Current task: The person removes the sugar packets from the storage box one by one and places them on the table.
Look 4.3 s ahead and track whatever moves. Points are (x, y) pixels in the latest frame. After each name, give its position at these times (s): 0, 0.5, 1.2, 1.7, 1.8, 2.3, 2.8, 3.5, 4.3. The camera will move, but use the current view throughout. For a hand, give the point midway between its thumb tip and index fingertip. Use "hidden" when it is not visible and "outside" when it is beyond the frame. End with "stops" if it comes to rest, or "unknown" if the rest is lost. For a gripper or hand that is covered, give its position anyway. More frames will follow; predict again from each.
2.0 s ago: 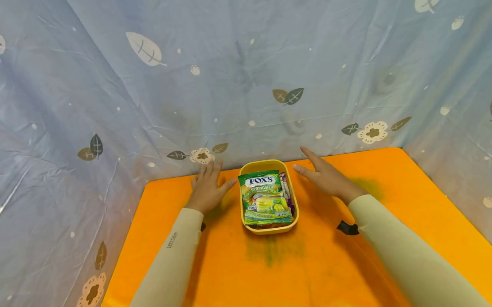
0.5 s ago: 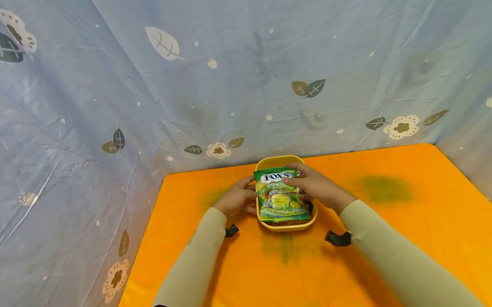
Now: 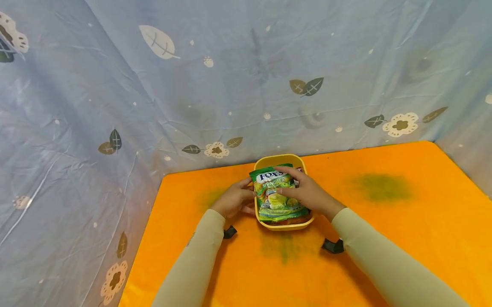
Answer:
green Fox's candy packet: (279, 194) (276, 201) (276, 197) (278, 191) (281, 190) (294, 185) (307, 177) (324, 173) (337, 177)
right hand: (278, 178) (277, 183) (279, 183) (283, 176) (285, 174) (297, 171) (313, 164) (329, 157) (340, 162)

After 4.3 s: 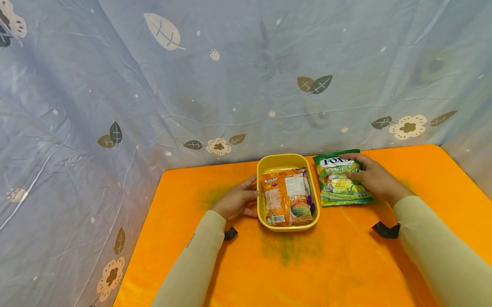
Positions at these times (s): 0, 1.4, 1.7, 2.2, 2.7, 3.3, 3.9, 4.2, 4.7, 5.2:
right hand: (346, 163) (358, 157) (358, 154) (351, 152) (335, 154) (317, 160) (306, 164) (296, 171) (291, 172) (290, 177)

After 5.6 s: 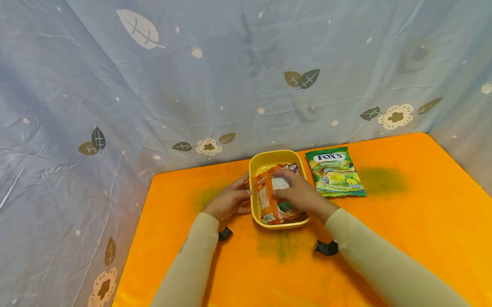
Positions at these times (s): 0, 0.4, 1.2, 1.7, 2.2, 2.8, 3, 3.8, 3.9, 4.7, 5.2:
orange candy packet: (280, 195) (280, 195) (278, 194) (277, 189) (288, 184) (322, 172) (335, 168) (361, 165) (362, 165) (374, 164) (380, 164)
right hand: (273, 184) (272, 188) (272, 188) (274, 182) (289, 177) (323, 164) (338, 159) (365, 154) (367, 154) (379, 154) (385, 154)

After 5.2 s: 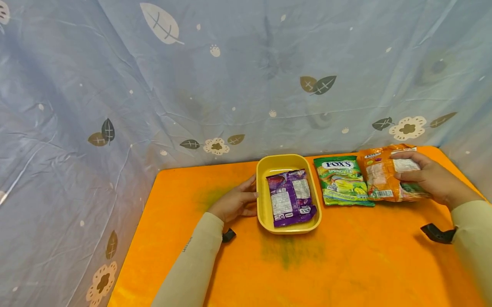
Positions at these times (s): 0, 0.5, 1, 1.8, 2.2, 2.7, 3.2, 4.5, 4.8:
right hand: (396, 164) (392, 166) (394, 168) (410, 156) (391, 153) (357, 153) (323, 158) (284, 177) (286, 176)

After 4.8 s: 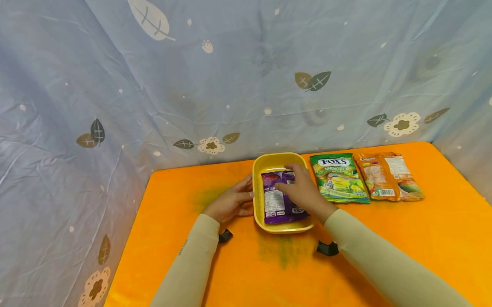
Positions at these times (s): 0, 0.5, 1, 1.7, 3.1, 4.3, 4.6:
right hand: (282, 175) (284, 173) (285, 172) (276, 182) stops

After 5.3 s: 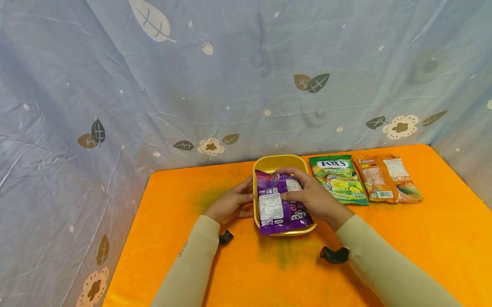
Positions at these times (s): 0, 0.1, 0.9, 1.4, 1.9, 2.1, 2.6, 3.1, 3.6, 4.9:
purple candy packet: (283, 202) (285, 202) (299, 201) (327, 206) (346, 212) (353, 212) (358, 222) (357, 230) (357, 232) (358, 236)
right hand: (281, 183) (283, 182) (301, 181) (329, 184) (349, 192) (356, 192) (360, 201) (357, 208) (353, 209) (364, 194)

